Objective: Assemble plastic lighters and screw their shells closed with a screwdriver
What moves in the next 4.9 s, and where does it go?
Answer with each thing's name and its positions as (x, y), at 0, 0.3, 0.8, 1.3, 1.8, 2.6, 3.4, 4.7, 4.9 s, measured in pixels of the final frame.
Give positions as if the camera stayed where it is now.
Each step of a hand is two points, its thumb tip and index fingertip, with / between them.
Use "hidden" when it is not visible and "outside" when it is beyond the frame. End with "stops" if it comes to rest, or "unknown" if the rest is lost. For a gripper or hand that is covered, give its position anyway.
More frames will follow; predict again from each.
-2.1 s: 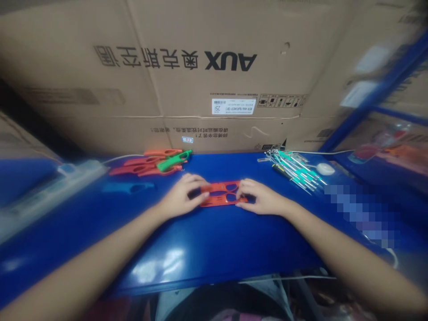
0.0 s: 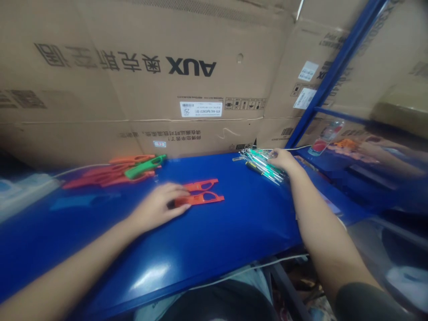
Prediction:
red lighter shell half: (198, 200) (198, 199) (194, 200) (189, 210) (194, 213) stops
metal lighter tube with wires and green collar: hidden (266, 159) (252, 155) (214, 186) (207, 187) (207, 192) (202, 199) stops
left hand: (188, 206)/(192, 197) (189, 205)/(193, 198) (184, 206)/(188, 201) (185, 219)/(183, 199) (186, 198)/(184, 185) (182, 202)/(188, 190) (193, 204)/(196, 198) (194, 209)/(194, 206) (195, 209)/(194, 207)
right hand: (269, 162)/(267, 158) (265, 161)/(264, 159) (236, 148)/(241, 156) (208, 188)/(215, 192) (208, 187)/(210, 192) (208, 194)/(203, 190) (202, 203)/(198, 205) (208, 203)/(203, 203) (207, 200)/(203, 199)

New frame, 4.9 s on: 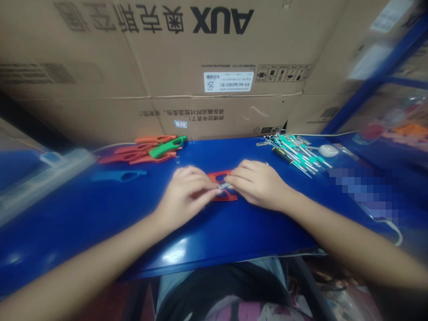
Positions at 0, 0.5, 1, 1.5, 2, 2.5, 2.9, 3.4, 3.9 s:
metal lighter tube with wires and green collar: (227, 185) (227, 184) (234, 186) (237, 188) (236, 191) stops
left hand: (220, 193)/(218, 191) (220, 192)/(224, 195) (213, 203)/(227, 192) (212, 195)/(215, 190) (208, 194)/(214, 192) (207, 196)/(213, 192) (208, 195)/(213, 193) stops
right hand: (232, 185)/(226, 183) (228, 187)/(236, 191) (227, 191)/(241, 192) (233, 192)/(252, 195) (233, 194)/(246, 196) (239, 194)/(244, 194) (240, 193)/(246, 196) (238, 191)/(246, 195) (237, 194)/(244, 193)

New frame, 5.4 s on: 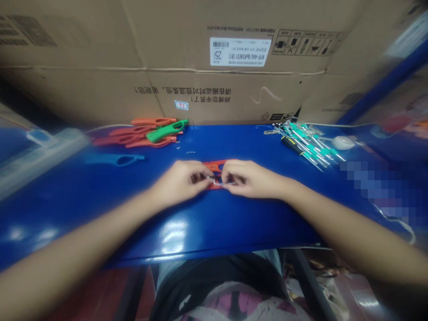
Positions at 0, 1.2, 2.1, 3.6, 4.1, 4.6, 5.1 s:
left hand: (210, 181)/(213, 179) (211, 184)/(215, 182) (216, 185)/(214, 181) (213, 191)/(216, 185) (215, 190)/(217, 183) (216, 186)/(222, 180) (218, 185)/(224, 176)

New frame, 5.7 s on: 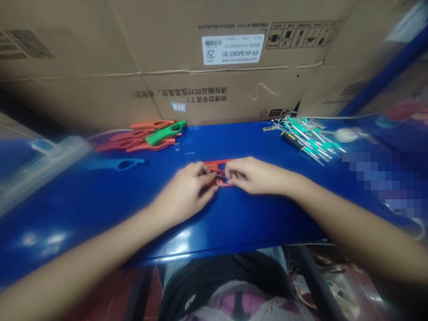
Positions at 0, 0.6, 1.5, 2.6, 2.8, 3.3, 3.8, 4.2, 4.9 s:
red lighter shell half: (220, 182) (216, 182) (216, 183) (218, 184) (218, 183) (211, 186) (208, 180) stops
metal lighter tube with wires and green collar: (226, 183) (226, 183) (226, 184) (228, 185) (227, 184) (226, 182) (231, 179) (228, 178) (237, 175)
left hand: (215, 187)/(219, 181) (213, 178)/(216, 176) (214, 178)/(213, 181) (211, 189)/(213, 182) (211, 188)/(215, 183) (213, 190)/(218, 180) (206, 185)/(216, 175) (212, 182)/(217, 174) (212, 182)/(216, 176)
right hand: (234, 182)/(232, 183) (236, 182)/(237, 180) (235, 181)/(237, 181) (236, 182)/(241, 182) (234, 183)/(241, 183) (228, 179)/(230, 184) (237, 178)/(233, 181) (232, 178)/(231, 179) (230, 177)/(228, 178)

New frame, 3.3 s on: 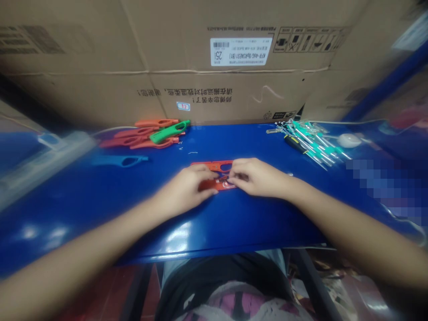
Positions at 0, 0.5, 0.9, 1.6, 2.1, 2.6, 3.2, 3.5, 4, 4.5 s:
metal lighter tube with wires and green collar: (229, 182) (234, 179) (231, 178) (241, 176) (245, 177) (252, 176) stops
left hand: (216, 190)/(220, 180) (209, 184)/(219, 175) (215, 182)/(220, 174) (214, 181)/(218, 176) (219, 183)/(221, 179) (215, 181)/(219, 177) (212, 190)/(220, 179) stops
right hand: (231, 180)/(233, 185) (240, 179)/(235, 182) (235, 178)/(233, 179) (233, 177)/(231, 178) (228, 179)/(229, 181) (263, 142)/(261, 141) (292, 136)/(301, 125) (296, 135)/(301, 127) (304, 137)/(301, 130) (298, 129)/(292, 124)

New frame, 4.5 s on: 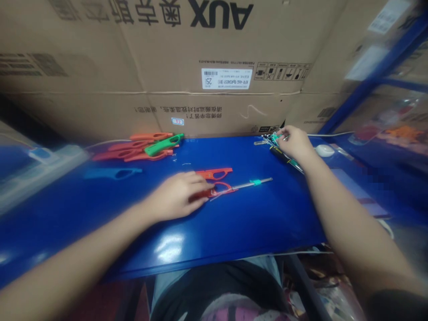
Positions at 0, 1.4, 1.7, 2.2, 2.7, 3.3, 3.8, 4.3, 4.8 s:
small green plastic trigger: (280, 136) (213, 179) (216, 182) (222, 181) (223, 191) (217, 193) stops
left hand: (205, 197)/(215, 190) (210, 182)/(211, 175) (211, 186)/(212, 179) (210, 193)/(217, 186) (210, 202)/(216, 192) (208, 201)/(214, 193) (207, 202)/(211, 194) (210, 200)/(212, 187) (217, 195)/(217, 189)
right hand: (280, 141)/(275, 137) (220, 183)/(220, 182) (224, 187)/(224, 188) (232, 186)/(233, 188) (236, 192)/(234, 197) (229, 194)/(228, 198) (225, 193)/(227, 198) (227, 195)/(229, 200) (223, 196)/(221, 197)

